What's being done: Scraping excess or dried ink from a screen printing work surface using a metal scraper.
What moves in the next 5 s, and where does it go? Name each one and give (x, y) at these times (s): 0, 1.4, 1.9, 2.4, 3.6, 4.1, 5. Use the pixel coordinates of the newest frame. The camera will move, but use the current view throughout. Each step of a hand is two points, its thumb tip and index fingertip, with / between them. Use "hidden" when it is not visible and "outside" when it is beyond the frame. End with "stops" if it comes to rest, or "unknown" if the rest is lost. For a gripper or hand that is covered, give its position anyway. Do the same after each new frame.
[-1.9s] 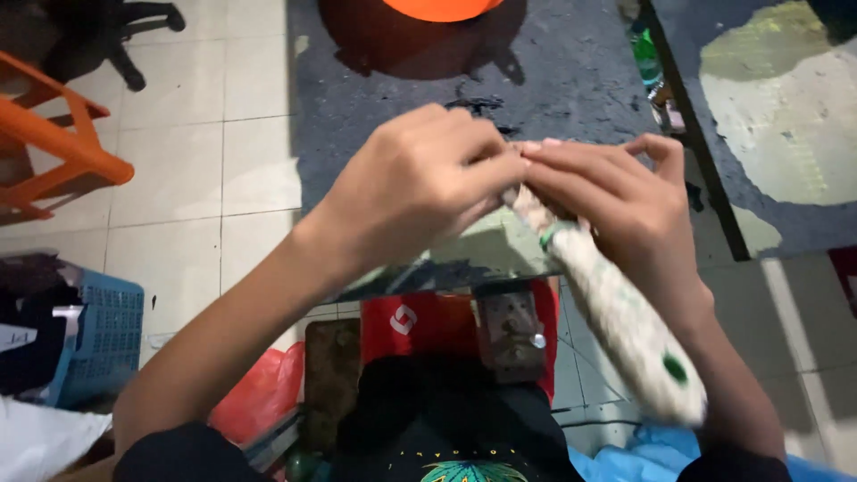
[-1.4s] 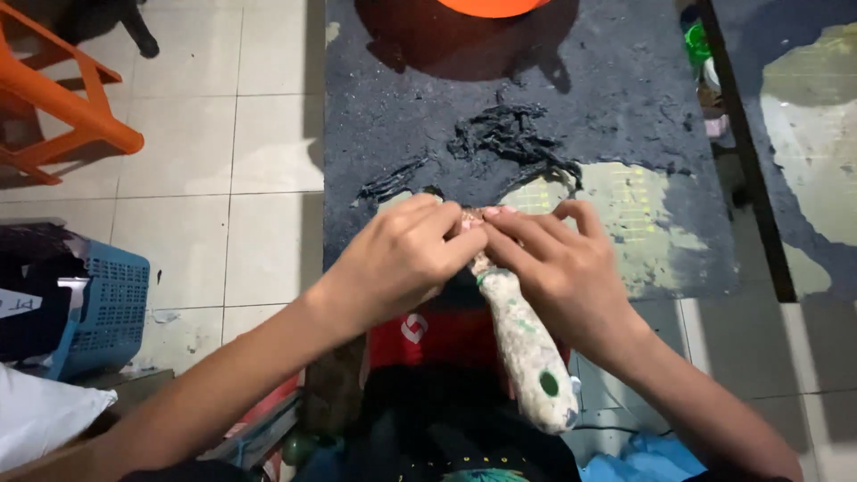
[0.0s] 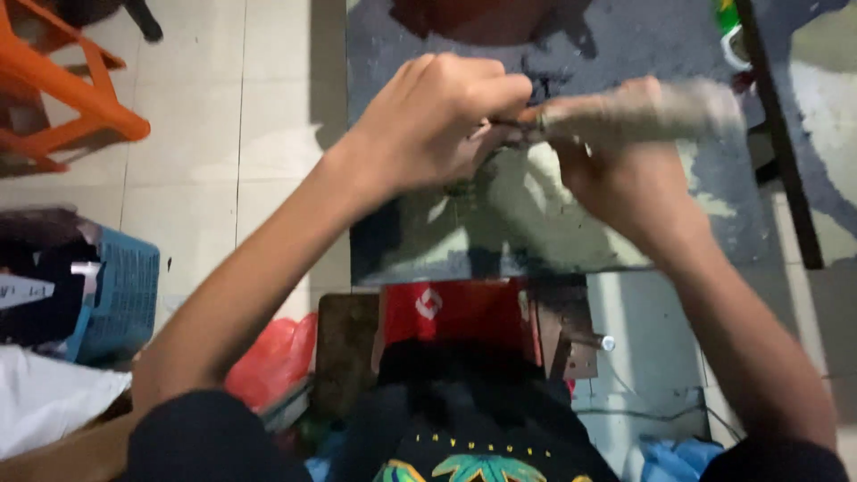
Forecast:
metal scraper with white-green handle: (589, 120) (484, 212) (425, 147) (678, 155) (488, 105) (524, 81) (521, 157)
left hand: (491, 125)/(490, 118) (427, 183)/(431, 176) (378, 129)/(383, 128) (389, 159)/(402, 139) (373, 173)/(358, 154) (434, 154)/(438, 124) (323, 178)/(341, 119)
right hand: (557, 131)/(531, 118) (456, 203)/(447, 180) (428, 152)/(416, 117) (569, 147)/(558, 129) (407, 119)/(423, 139) (447, 103)/(490, 68) (408, 207)/(430, 158)

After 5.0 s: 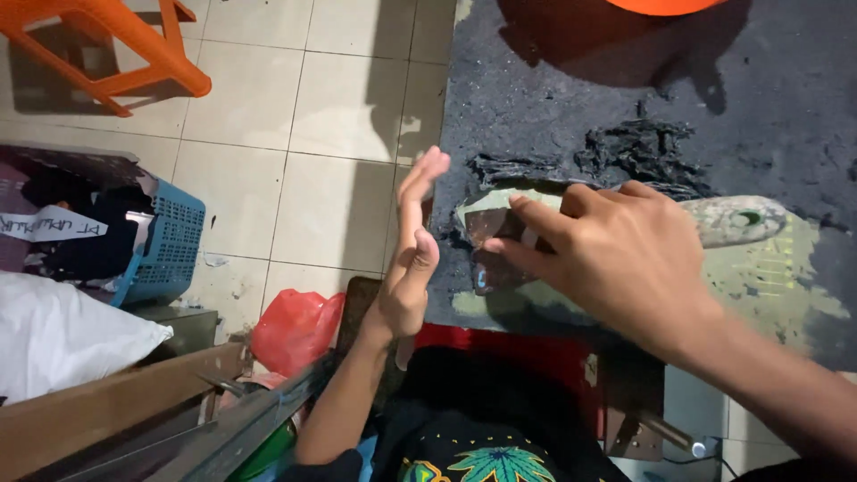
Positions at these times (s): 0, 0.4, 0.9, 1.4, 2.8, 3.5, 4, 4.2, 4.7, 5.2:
metal scraper with white-green handle: (629, 230) (624, 234) (651, 223) (628, 268) (617, 263) (573, 262) (679, 218) (742, 217) (769, 232) (748, 245)
peeled clump of black dried ink: (450, 228) (450, 228) (450, 228) (450, 228) (450, 228) (436, 242) (440, 259) (437, 244) (430, 209) (423, 237)
left hand: (427, 238)/(443, 161) (427, 240)/(423, 141) (413, 250)/(395, 199) (408, 244)/(419, 182) (388, 263)/(404, 190) (435, 276)/(403, 207) (469, 256)/(436, 244) (446, 240)/(433, 246) (433, 226)/(420, 225) (474, 264)/(408, 291)
right hand: (492, 257)/(522, 207) (476, 247)/(528, 223) (510, 230)/(548, 196) (496, 308)/(521, 204) (487, 287)/(524, 190) (459, 269)/(499, 183) (549, 228)/(622, 117) (640, 219)/(718, 114) (702, 228)/(756, 151) (689, 241)/(725, 174)

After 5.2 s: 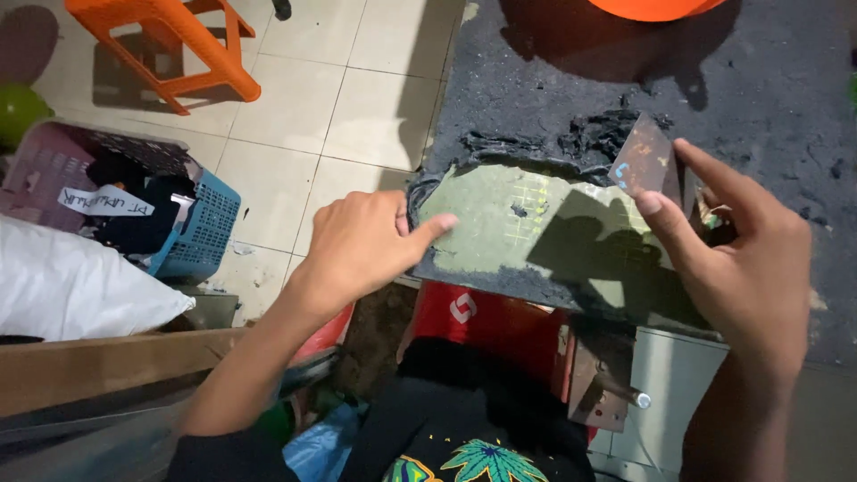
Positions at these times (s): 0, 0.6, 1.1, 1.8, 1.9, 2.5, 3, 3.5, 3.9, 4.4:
metal scraper with white-green handle: (696, 208) (675, 229) (668, 228) (629, 249) (630, 250) (630, 251) (630, 250) (633, 253) (627, 253) (578, 301)
peeled clump of black dried ink: (415, 201) (417, 173) (422, 171) (430, 141) (421, 132) (442, 154) (446, 132) (456, 147) (462, 111) (467, 80)
left hand: (453, 218)/(395, 241) (413, 175)/(375, 186) (449, 199)/(425, 170) (418, 141)/(438, 130) (404, 104)/(431, 117) (428, 153)/(418, 154) (470, 154)/(444, 137) (440, 146)/(453, 138) (458, 116)/(466, 124) (473, 56)/(471, 13)
right hand: (641, 200)/(681, 146) (607, 220)/(654, 159) (595, 232)/(644, 167) (551, 259)/(591, 188) (551, 258)/(590, 188) (547, 254)/(591, 185) (548, 250)/(596, 184) (547, 251)/(598, 184) (568, 294)/(600, 189) (560, 305)/(548, 256)

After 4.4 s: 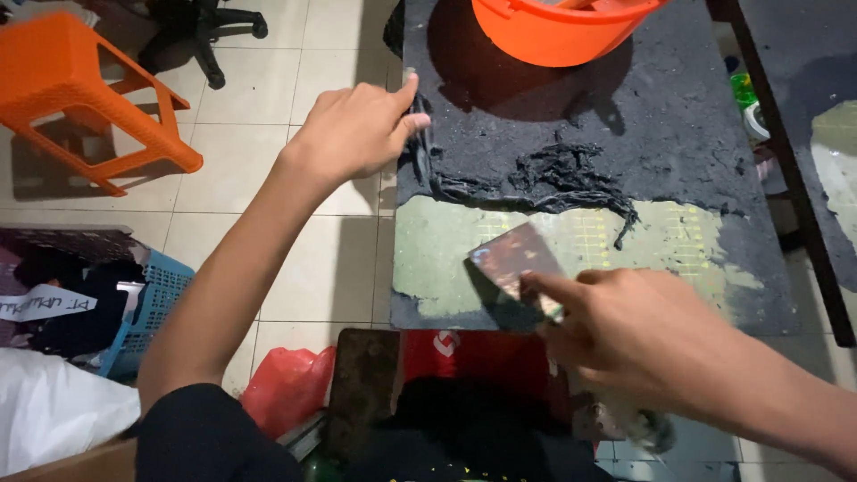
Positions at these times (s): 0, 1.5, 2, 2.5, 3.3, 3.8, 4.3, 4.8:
metal scraper with white-green handle: (562, 321) (444, 275) (484, 163) (463, 280) (489, 253) (468, 199) (570, 60) (507, 269)
left hand: (423, 115)/(413, 78) (434, 199)/(450, 186) (405, 155)/(468, 119) (439, 199)/(458, 182) (407, 206)/(448, 191) (433, 146)/(447, 149) (492, 82)/(497, 93) (507, 187)/(506, 206)
right hand: (547, 329)/(526, 284) (461, 222)/(451, 205) (510, 176)/(482, 172) (479, 223)/(460, 201) (476, 230)/(467, 229) (492, 170)/(475, 165) (544, 93)/(561, 94) (545, 216)/(521, 208)

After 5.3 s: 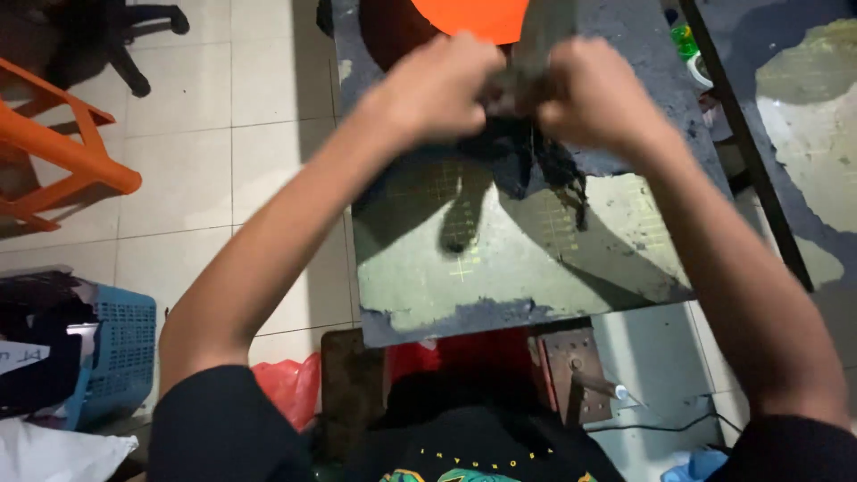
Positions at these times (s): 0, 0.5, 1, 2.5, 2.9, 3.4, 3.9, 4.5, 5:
metal scraper with white-green handle: (536, 60) (608, 257) (543, 233) (581, 58) (748, 141) (591, 219) (760, 25) (780, 142) (770, 171)
left hand: (468, 105)/(477, 99) (515, 187)/(528, 204) (508, 172)/(516, 179) (481, 106)/(498, 106) (586, 116)/(620, 141) (525, 160)/(549, 160) (516, 183)/(536, 112) (526, 244)/(525, 244) (537, 135)/(567, 86)
right hand: (550, 113)/(566, 110) (604, 219)/(601, 235) (543, 183)/(539, 184) (546, 95)/(540, 91) (648, 150)/(643, 140) (576, 173)/(564, 165) (677, 50)/(669, 60) (711, 157)/(688, 164) (676, 202)/(662, 199)

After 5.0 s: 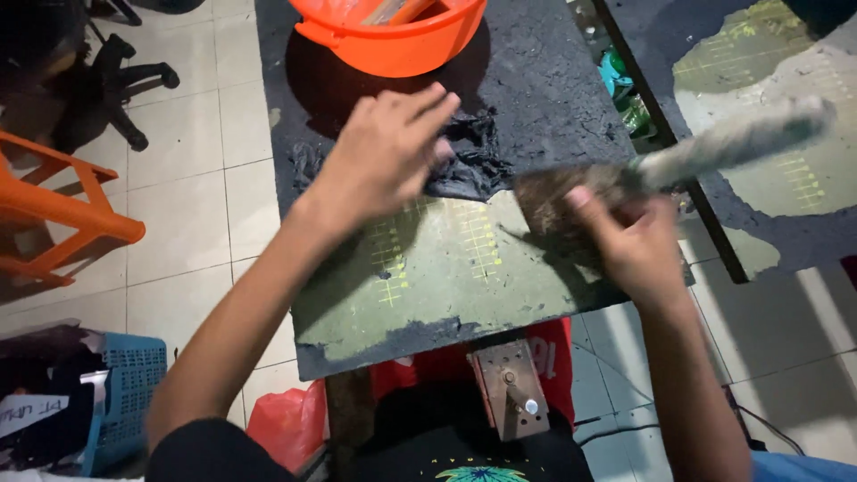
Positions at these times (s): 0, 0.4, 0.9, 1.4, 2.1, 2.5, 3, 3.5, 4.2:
metal scraper with white-green handle: (663, 167) (519, 294) (548, 155) (519, 253) (540, 187) (474, 234) (528, 124) (549, 253) (607, 224)
left hand: (442, 156)/(460, 108) (463, 224)/(465, 232) (452, 160)/(464, 171) (453, 203)/(463, 207) (449, 176)/(470, 186) (429, 186)/(439, 184) (439, 135)/(444, 133) (496, 189)/(501, 193) (521, 178)/(541, 186)
right hand: (582, 206)/(573, 204) (499, 245)/(489, 226) (524, 161)/(513, 169) (494, 224)/(487, 203) (521, 192)/(503, 186) (463, 194)/(459, 191) (499, 139)/(480, 136) (523, 224)/(517, 198) (574, 211)/(562, 196)

